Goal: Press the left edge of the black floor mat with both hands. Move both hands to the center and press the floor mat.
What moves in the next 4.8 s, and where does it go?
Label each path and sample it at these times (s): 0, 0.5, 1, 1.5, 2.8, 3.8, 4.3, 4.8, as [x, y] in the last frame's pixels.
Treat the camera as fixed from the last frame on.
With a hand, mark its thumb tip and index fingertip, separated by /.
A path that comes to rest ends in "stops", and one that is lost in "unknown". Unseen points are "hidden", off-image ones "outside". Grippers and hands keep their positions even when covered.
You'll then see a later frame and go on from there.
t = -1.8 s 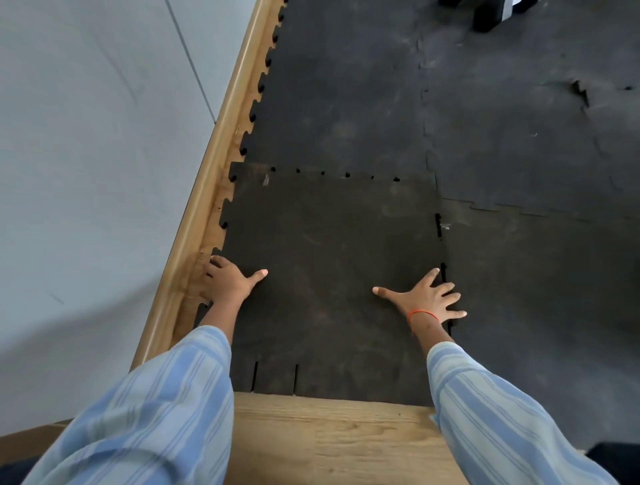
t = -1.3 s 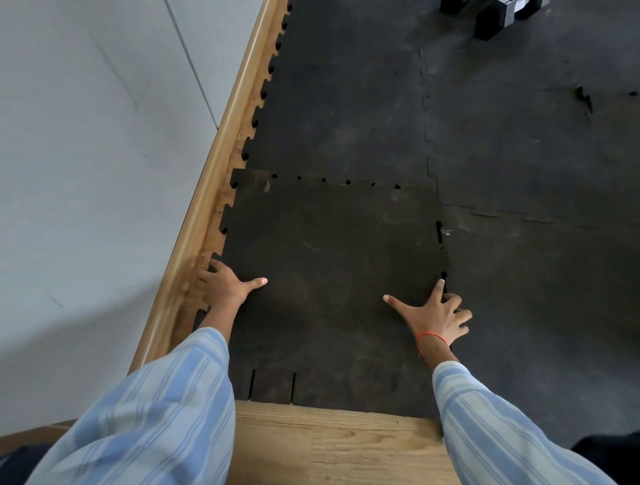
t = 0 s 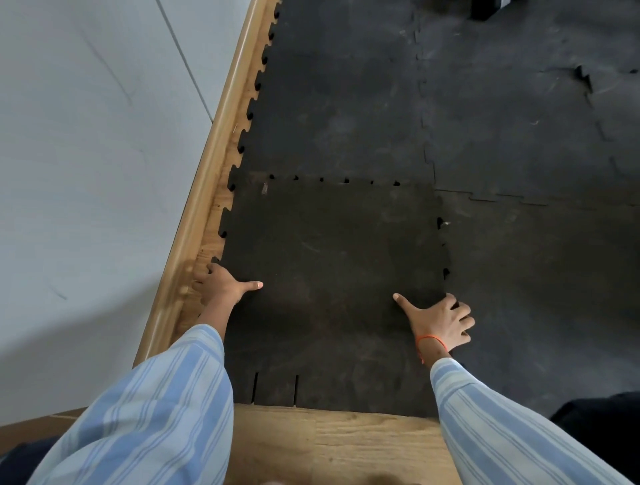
black interlocking floor mat tile: [330, 286] [327, 289] [326, 291] [325, 290] [320, 285] stops
left hand: [260, 284]/[213, 266] [258, 287]/[207, 266] [256, 289]/[206, 269] [251, 288]/[202, 269] [340, 302]/[335, 233] [337, 302]/[334, 234] [339, 299]/[337, 234] [340, 297]/[336, 234]
right hand: [396, 294]/[448, 301] [394, 301]/[447, 301] [393, 302]/[446, 301] [393, 302]/[445, 301] [382, 299]/[431, 262] [400, 278]/[442, 261] [387, 292]/[428, 262] [387, 298]/[429, 261]

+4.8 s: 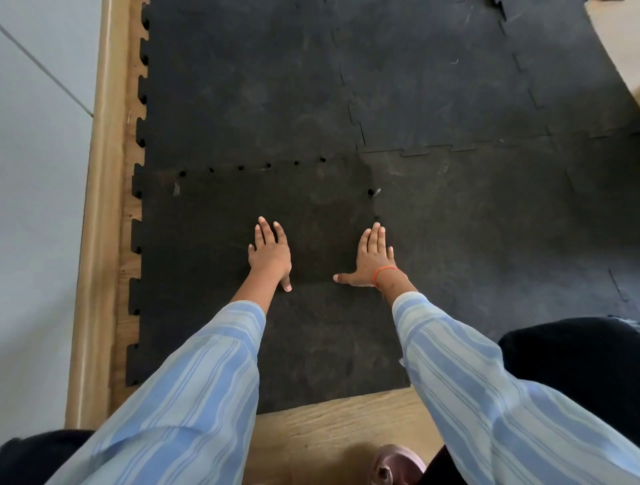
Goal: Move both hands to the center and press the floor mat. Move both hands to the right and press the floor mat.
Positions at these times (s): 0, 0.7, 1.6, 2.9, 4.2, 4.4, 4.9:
black interlocking floor mat tile: [261, 276] [262, 277] [261, 276] [261, 279] [272, 281] [276, 278] [278, 277]
left hand: [287, 287]/[271, 221] [286, 287]/[270, 227] [287, 288]/[282, 217] [290, 284]/[284, 216] [253, 266]/[228, 205] [212, 251]/[175, 196] [199, 239]/[167, 179]
right hand: [335, 278]/[371, 230] [340, 285]/[377, 238] [331, 277]/[375, 224] [292, 207]/[323, 162] [218, 189]/[223, 174] [209, 186]/[224, 172] [206, 193]/[225, 173]

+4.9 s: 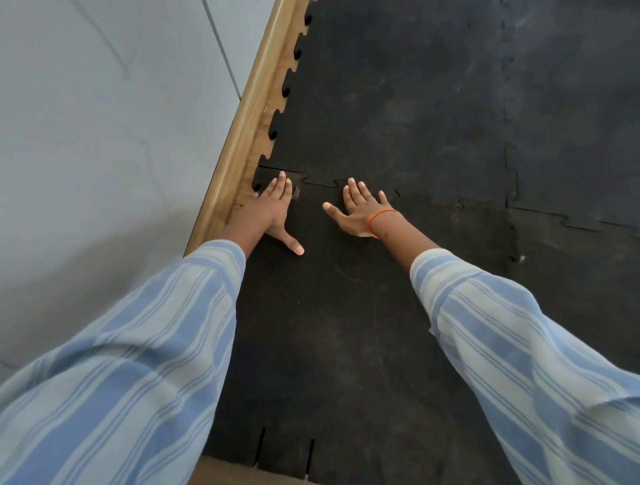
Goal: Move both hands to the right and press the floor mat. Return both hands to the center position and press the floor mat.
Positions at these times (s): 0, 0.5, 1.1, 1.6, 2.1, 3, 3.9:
black interlocking floor mat tile: [367, 318] [352, 320] [362, 322] stops
left hand: [301, 251]/[288, 178] [306, 254]/[307, 194] [423, 392]/[462, 310] [438, 389]/[471, 326] [442, 410]/[479, 348] [431, 391]/[473, 329] [403, 367]/[433, 280]
right hand: [326, 206]/[346, 187] [355, 252]/[376, 226] [470, 367]/[510, 350] [471, 400]/[509, 385] [477, 451]/[517, 438] [472, 393]/[505, 379] [468, 318]/[506, 302]

